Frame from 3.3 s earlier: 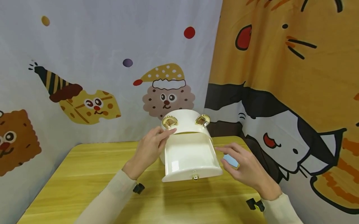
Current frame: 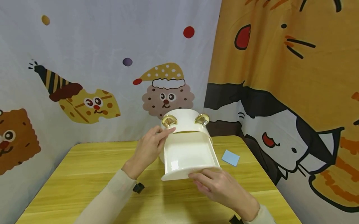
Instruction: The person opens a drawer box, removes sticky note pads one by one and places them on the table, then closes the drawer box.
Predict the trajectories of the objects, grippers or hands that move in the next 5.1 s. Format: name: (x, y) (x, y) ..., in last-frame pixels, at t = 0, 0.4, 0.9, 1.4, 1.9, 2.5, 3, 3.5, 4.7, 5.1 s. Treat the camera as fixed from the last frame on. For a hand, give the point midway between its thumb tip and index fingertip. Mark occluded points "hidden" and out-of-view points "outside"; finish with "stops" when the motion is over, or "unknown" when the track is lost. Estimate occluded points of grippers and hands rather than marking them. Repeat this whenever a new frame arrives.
white arched-front drawer with gold knob: (190, 158) (190, 158) (190, 158) (189, 156) (188, 154) (188, 150) (188, 146) (187, 142) (187, 139) (187, 138)
right hand: (193, 182) (193, 182) (192, 181) (193, 176) (192, 170) (190, 164) (190, 159) (189, 154) (187, 147) (186, 146)

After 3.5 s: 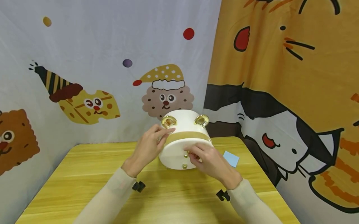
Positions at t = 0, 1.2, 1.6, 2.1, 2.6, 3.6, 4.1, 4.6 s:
right hand: (188, 154) (186, 148) (185, 147) (186, 147) (185, 148) (186, 155) (185, 157) (185, 158)

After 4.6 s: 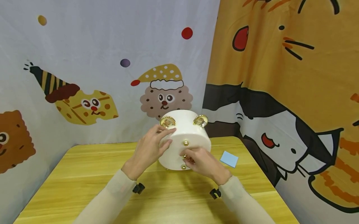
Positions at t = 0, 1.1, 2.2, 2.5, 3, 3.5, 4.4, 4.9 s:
white rectangular drawer with gold knob: (185, 156) (185, 156) (185, 158) (185, 158) (186, 159) (187, 160) (187, 163) (188, 166)
right hand: (184, 159) (186, 159) (186, 164) (187, 166) (188, 169) (188, 172) (190, 178) (191, 182)

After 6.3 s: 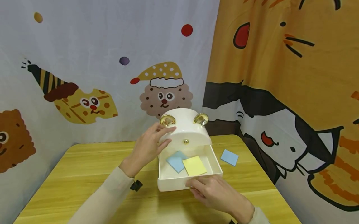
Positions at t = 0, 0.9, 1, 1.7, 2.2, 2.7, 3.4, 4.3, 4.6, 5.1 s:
right hand: (191, 190) (191, 195) (191, 195) (194, 190) (194, 180) (190, 165) (184, 164) (188, 174) stops

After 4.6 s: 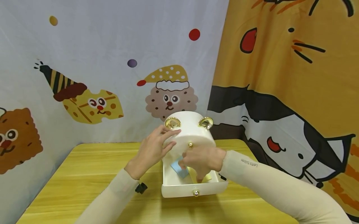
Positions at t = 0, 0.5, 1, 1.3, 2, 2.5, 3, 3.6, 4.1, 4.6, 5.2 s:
yellow sticky note pad: (198, 174) (198, 174) (199, 174) (198, 175) (193, 174) (190, 171) (189, 169) (192, 168) (194, 167) (199, 166) (208, 162)
right hand: (194, 178) (193, 176) (193, 175) (192, 173) (190, 175) (186, 173) (185, 171) (187, 169) (189, 169) (194, 170) (203, 164)

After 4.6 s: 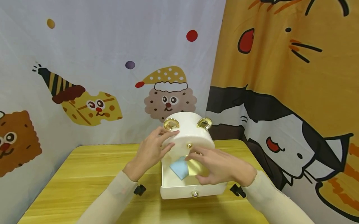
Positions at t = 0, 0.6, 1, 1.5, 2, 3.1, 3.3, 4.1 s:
yellow sticky note pad: (197, 167) (206, 162) (214, 159) (222, 154) (232, 152) (241, 159) (242, 160) (244, 164)
right hand: (192, 170) (201, 164) (209, 160) (218, 155) (227, 153) (236, 159) (237, 160) (240, 164)

